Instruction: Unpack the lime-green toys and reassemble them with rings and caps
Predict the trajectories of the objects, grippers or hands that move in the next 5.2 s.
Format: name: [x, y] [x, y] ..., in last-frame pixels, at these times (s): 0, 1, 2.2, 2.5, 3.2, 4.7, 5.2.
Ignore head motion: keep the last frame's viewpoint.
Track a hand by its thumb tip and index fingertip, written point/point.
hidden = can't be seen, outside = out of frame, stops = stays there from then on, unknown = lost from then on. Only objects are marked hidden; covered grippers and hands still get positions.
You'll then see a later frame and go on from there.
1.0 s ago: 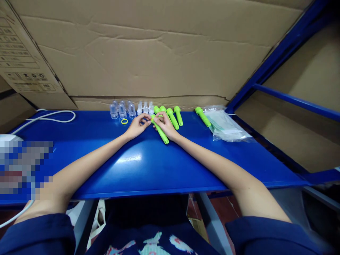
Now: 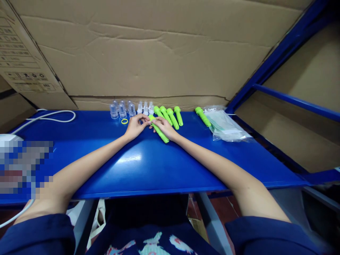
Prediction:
left hand: [152, 122]/[150, 120] [151, 120]/[148, 117] [152, 122]/[149, 119] [152, 123]/[149, 119] [152, 120]/[150, 117] [149, 115]/[146, 117] [148, 114]/[148, 121]
right hand: [150, 120]/[151, 122] [150, 122]/[153, 119] [153, 120]/[158, 117] [152, 120]/[158, 117] [152, 117]/[150, 126] [150, 120]/[150, 119] [148, 124]/[150, 121]

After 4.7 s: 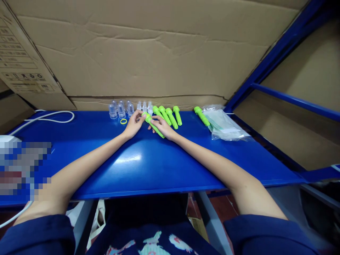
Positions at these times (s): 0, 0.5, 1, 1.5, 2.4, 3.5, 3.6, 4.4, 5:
lime-green toy flashlight: [155, 126] [154, 127] [154, 127] [154, 127] [154, 129] [154, 130] [154, 130] [162, 113] [183, 112]
right hand: [149, 120]/[149, 119] [147, 123]/[149, 120] [149, 120]/[149, 121] [146, 124]/[148, 123] [147, 123]/[149, 127] [146, 124]/[149, 127] [146, 123]/[149, 127] [160, 106]/[163, 111] [184, 107]/[182, 110]

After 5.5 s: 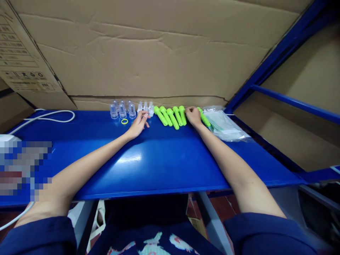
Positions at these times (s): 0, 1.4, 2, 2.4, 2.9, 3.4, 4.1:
lime-green toy flashlight: [204, 118] [202, 116] [199, 117] [199, 117] [198, 118] [184, 110] [159, 126]
yellow plastic ring: [124, 121] [124, 121] [124, 121] hidden hidden hidden [150, 124]
left hand: [148, 113]/[149, 114] [147, 121]/[150, 118] [144, 123]/[144, 120] [144, 123]/[145, 122] [141, 124]/[149, 124] [144, 116]/[143, 111] [152, 120]/[150, 116]
right hand: [187, 109]/[184, 111] [193, 114]/[200, 110] [191, 112]/[194, 113] [190, 112]/[194, 113] [188, 113]/[192, 114] [179, 106]/[180, 101] [152, 128]/[153, 122]

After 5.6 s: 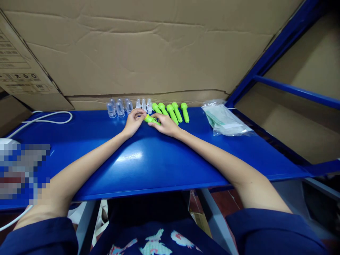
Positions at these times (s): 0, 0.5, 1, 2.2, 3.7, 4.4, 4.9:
left hand: [146, 114]/[145, 114] [146, 114]/[148, 113] [148, 114]/[151, 111] [148, 114]/[152, 116] [148, 116]/[151, 111] [149, 114]/[151, 112] [148, 113]/[146, 114]
right hand: [148, 123]/[149, 118] [148, 122]/[150, 117] [150, 121]/[151, 110] [151, 120]/[150, 110] [150, 119]/[152, 112] [152, 116]/[153, 114] [151, 117]/[149, 111]

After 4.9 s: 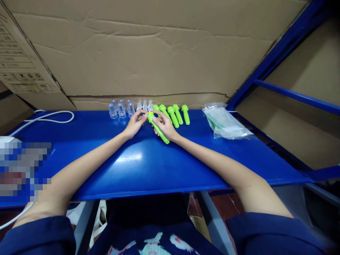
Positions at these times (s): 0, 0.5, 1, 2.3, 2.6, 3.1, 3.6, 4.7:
left hand: [149, 115]/[147, 116] [146, 112]/[145, 113] [148, 114]/[148, 115] [150, 114]/[145, 118] [150, 114]/[144, 119] [147, 111]/[145, 119] [150, 115]/[148, 119] [150, 122]/[154, 113]
right hand: [152, 119]/[150, 112] [151, 119]/[151, 115] [150, 120]/[148, 114] [152, 119]/[150, 116] [151, 119]/[150, 115] [150, 117]/[150, 113] [150, 117]/[150, 113] [158, 113]/[159, 112]

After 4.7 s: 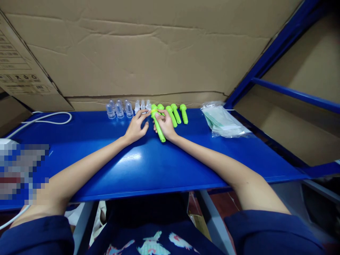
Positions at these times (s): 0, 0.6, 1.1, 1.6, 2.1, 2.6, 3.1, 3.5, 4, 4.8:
lime-green toy flashlight: [158, 126] [158, 126] [158, 127] [158, 125] [158, 125] [152, 120] [153, 119] [152, 120] stops
yellow plastic ring: [154, 113] [154, 114] [154, 115] [155, 113] [155, 113] [150, 116] [150, 115] [149, 117] stops
left hand: [148, 122]/[152, 113] [151, 126]/[154, 112] [152, 128]/[154, 114] [150, 125]/[154, 120] [153, 129]/[157, 114] [145, 116]/[147, 110] [149, 117]/[150, 117] stops
right hand: [155, 113]/[157, 112] [155, 113]/[157, 114] [155, 115]/[153, 109] [156, 113]/[159, 114] [156, 113]/[159, 114] [146, 121]/[153, 113] [148, 121]/[151, 114] [147, 123]/[150, 116] stops

